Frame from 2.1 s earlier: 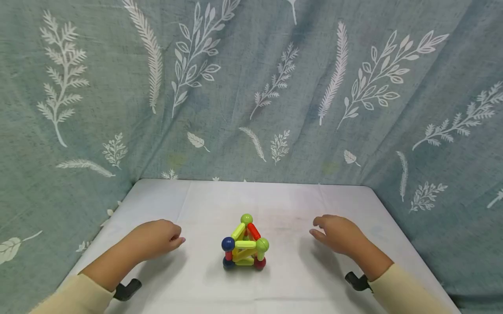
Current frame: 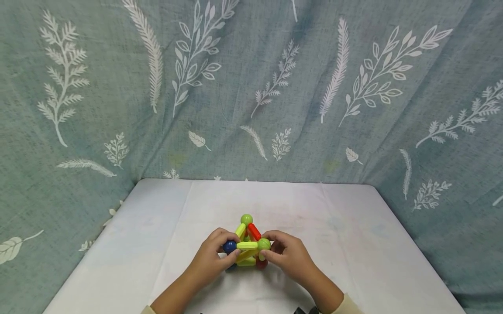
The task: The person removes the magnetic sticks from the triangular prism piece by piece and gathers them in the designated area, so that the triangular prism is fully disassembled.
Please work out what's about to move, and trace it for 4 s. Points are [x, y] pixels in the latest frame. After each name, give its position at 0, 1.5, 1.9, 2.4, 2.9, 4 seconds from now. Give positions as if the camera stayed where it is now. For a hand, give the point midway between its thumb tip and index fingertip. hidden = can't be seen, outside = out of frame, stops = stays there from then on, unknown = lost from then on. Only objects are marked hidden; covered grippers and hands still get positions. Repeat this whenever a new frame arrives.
green magnetic ball: [264, 245] [265, 246] [270, 241] [267, 243] [268, 243] [292, 230]
right hand: [250, 245] [252, 245] [257, 242] [254, 242] [256, 241] [280, 229]

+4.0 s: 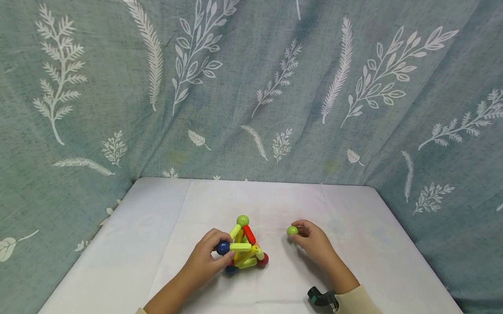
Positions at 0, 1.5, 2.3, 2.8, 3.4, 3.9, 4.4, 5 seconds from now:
short lime magnetic stick: [240, 247] [241, 247] [241, 247] [241, 247] [242, 248] [242, 249] [246, 247] [259, 239]
right hand: [280, 230] [285, 223] [243, 248] [242, 250] [239, 248] [238, 249] [243, 246] [254, 239]

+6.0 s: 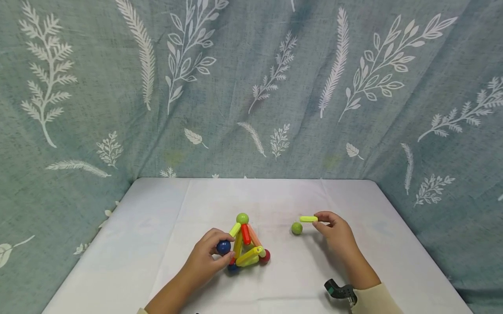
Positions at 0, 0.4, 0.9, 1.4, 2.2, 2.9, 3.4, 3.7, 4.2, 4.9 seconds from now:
short lime magnetic stick: [309, 219] [320, 224] [323, 229] stops
short red magnetic stick: [246, 234] [246, 234] [246, 234] [246, 234] [246, 234] [246, 235] [251, 230] [257, 225] [259, 223] [261, 227]
right hand: [303, 219] [315, 223] [318, 228] [315, 220] [246, 235] [234, 237] [241, 231] [247, 225] [250, 224] [254, 226]

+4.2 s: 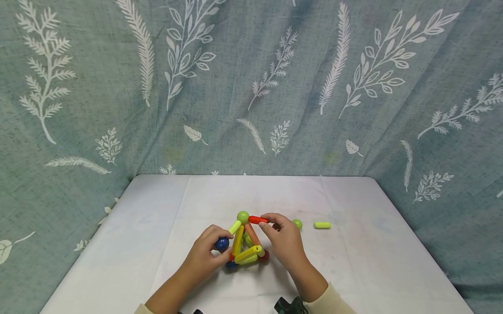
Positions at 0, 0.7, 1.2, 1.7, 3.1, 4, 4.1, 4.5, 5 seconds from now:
short red magnetic stick: [259, 220] [261, 224] [294, 223] [322, 226] [328, 232] stops
right hand: [250, 221] [254, 223] [286, 222] [315, 225] [272, 233] [224, 235] stops

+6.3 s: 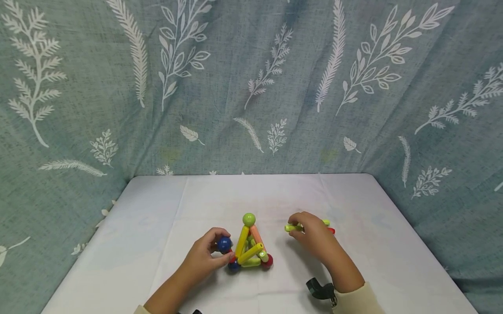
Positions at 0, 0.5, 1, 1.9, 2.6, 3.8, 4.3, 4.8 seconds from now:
short lime magnetic stick: [293, 228] [322, 235] [330, 239] hidden [332, 237] stops
dark blue magnetic ball: [224, 244] [226, 244] [226, 243] [225, 245] [230, 250] [232, 246] [251, 228] [288, 212]
left hand: [224, 245] [229, 247] [228, 246] [226, 248] [231, 257] [233, 256] [230, 259] [231, 260]
right hand: [279, 230] [307, 237] [316, 240] [291, 233] [233, 244] [219, 246] [239, 227] [276, 211]

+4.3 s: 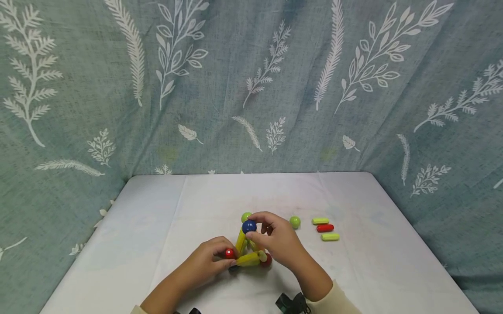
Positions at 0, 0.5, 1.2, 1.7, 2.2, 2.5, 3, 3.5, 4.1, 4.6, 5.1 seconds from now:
dark blue magnetic ball: [249, 227] [286, 211] [284, 219] [284, 221] [283, 223] [283, 223] [283, 223] [283, 223] [283, 223] [283, 223] hidden
green magnetic ball: [247, 217] [247, 217] [247, 217] [247, 217] [247, 217] [247, 217] [247, 218] [248, 218] [247, 217] [248, 215] [267, 212]
right hand: [237, 226] [275, 210] [273, 219] [272, 221] [270, 216] [251, 218] [235, 220] [235, 220] [235, 218] [236, 215] [255, 212]

